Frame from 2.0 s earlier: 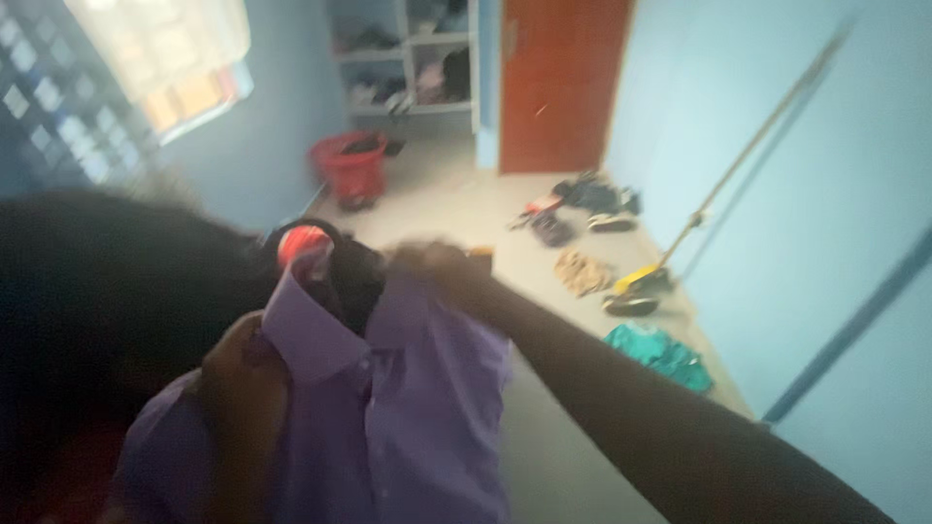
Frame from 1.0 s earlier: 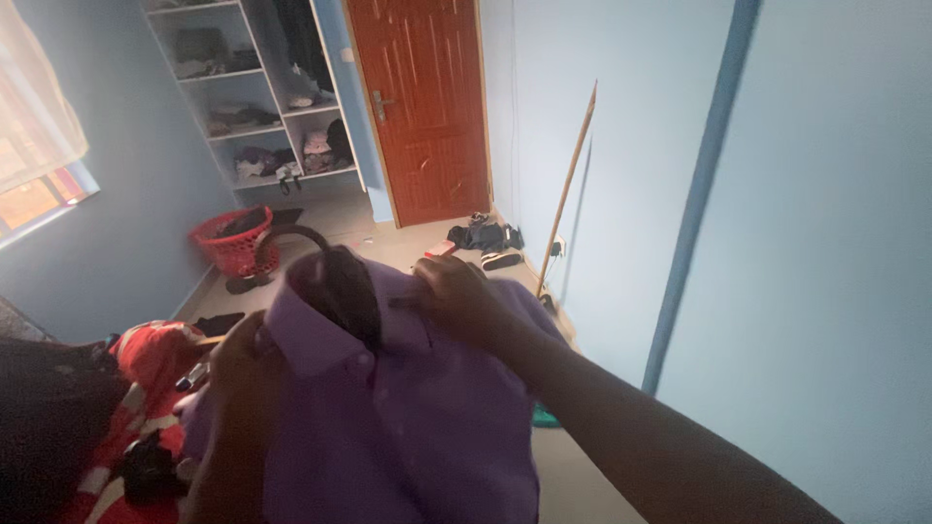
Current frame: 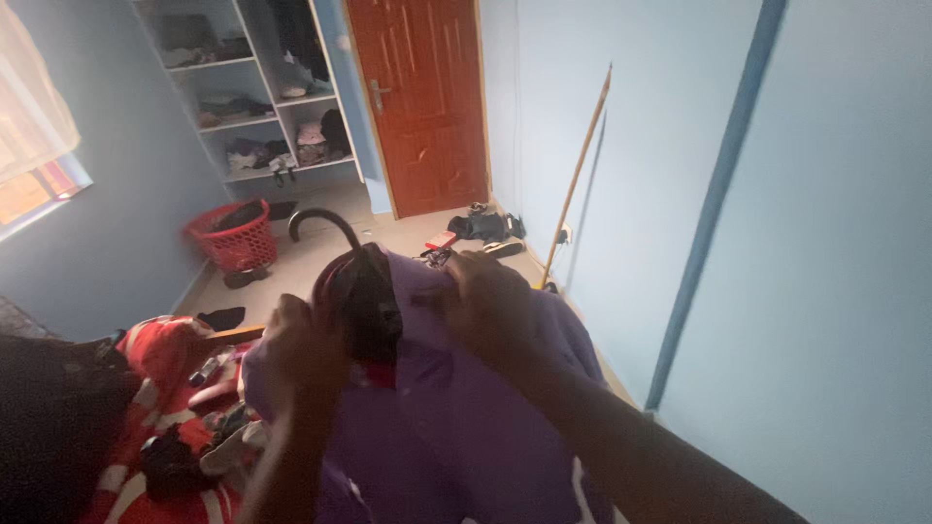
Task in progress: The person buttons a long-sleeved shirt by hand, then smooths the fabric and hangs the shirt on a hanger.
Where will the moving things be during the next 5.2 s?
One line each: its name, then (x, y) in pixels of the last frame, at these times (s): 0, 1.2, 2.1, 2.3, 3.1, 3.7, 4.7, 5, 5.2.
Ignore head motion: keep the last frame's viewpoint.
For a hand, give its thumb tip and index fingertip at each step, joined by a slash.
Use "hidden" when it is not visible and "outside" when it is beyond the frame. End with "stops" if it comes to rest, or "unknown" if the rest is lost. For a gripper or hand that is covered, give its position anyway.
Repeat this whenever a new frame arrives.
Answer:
purple shirt layered over other shirts on a hanger: (422, 393) (443, 460) (448, 373) (426, 349) (354, 318) (369, 316) (391, 296) (386, 287) (384, 282)
left hand: (335, 306)/(301, 322) (359, 380)/(350, 354) (378, 358)/(351, 325) (374, 336)/(349, 306) (316, 334)/(297, 321) (328, 335)/(314, 323) (368, 311)/(361, 299) (359, 297)/(346, 285) (352, 289)/(339, 279)
right hand: (427, 290)/(449, 284) (462, 366)/(477, 346) (442, 322)/(453, 309) (422, 303)/(430, 290) (347, 295)/(359, 288) (366, 296)/(377, 290) (390, 278)/(403, 276) (386, 268)/(400, 264) (381, 264)/(394, 262)

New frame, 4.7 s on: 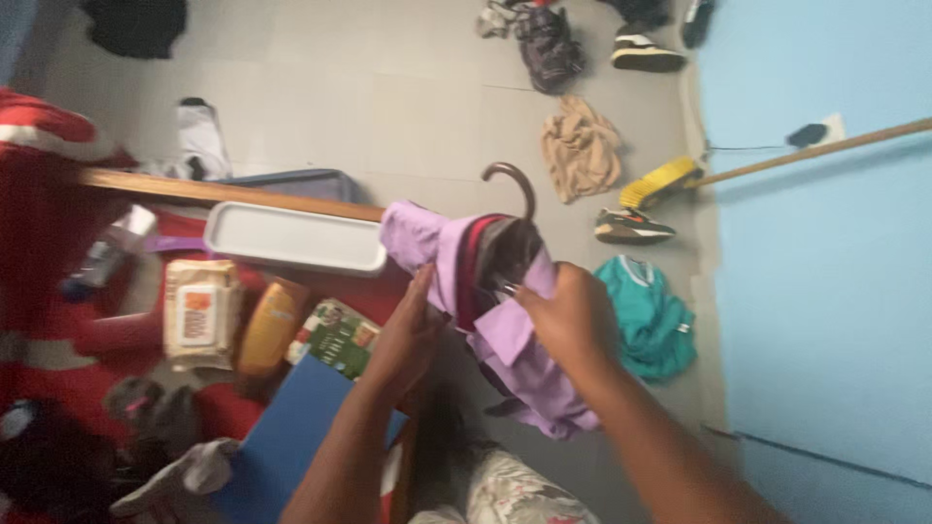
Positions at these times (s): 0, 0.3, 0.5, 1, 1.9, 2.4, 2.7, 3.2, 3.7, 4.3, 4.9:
purple shirt layered over other shirts on a hanger: (502, 320) (502, 312) (501, 301) (497, 278) (489, 231) (444, 169) (426, 156) (418, 163) (422, 164) (445, 163) (438, 156)
white rectangular plastic container: (296, 239) (296, 239) (296, 239) (296, 239) (296, 239) (296, 239) (291, 242) (288, 247) (300, 246) (307, 246) (313, 264)
left hand: (441, 315)/(427, 266) (428, 290)/(401, 237) (417, 274)/(387, 222) (394, 263)/(355, 220) (382, 236)/(342, 201) (337, 219)/(309, 177) (354, 251)/(321, 214) (336, 276)/(302, 242) (327, 269)/(278, 277) (345, 278)/(326, 288) (336, 290)/(331, 295)
right hand: (516, 289)/(547, 286) (516, 263)/(551, 256) (508, 250)/(539, 246) (493, 234)/(524, 221) (506, 177)/(545, 174) (446, 130)/(470, 125) (421, 130)/(445, 127) (410, 137)/(432, 130) (407, 141)/(432, 134) (440, 119)/(458, 108) (433, 126)/(449, 118)

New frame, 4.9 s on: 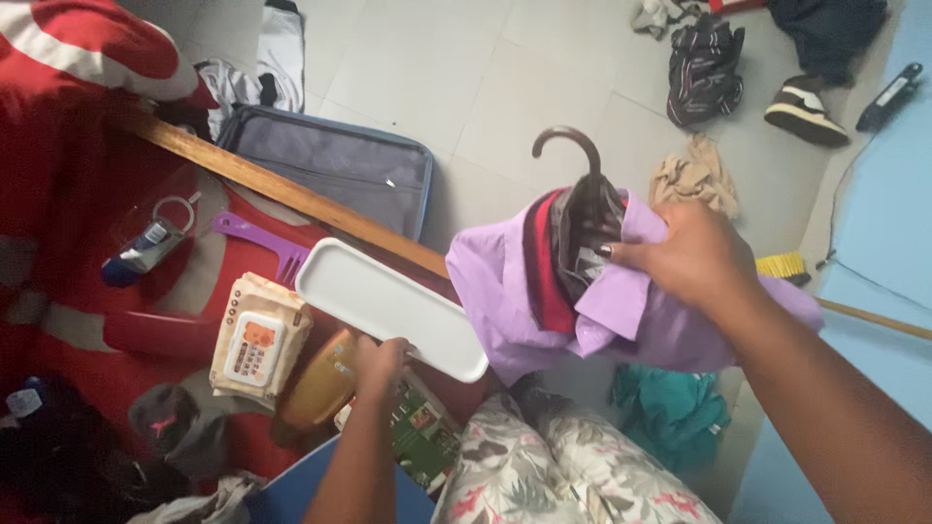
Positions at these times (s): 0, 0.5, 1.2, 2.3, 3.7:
purple shirt layered over other shirts on a hanger: (604, 288) (600, 287) (602, 291) (639, 303) outside
white rectangular plastic container: (392, 310) (402, 309) (416, 320) (416, 320) hidden
left hand: (405, 339)/(395, 334) (352, 280)/(318, 264) (420, 307)/(344, 264) (414, 311)/(378, 276) outside
right hand: (617, 254)/(636, 243) (610, 259)/(629, 246) (606, 259)/(628, 248) (675, 274)/(696, 257) outside

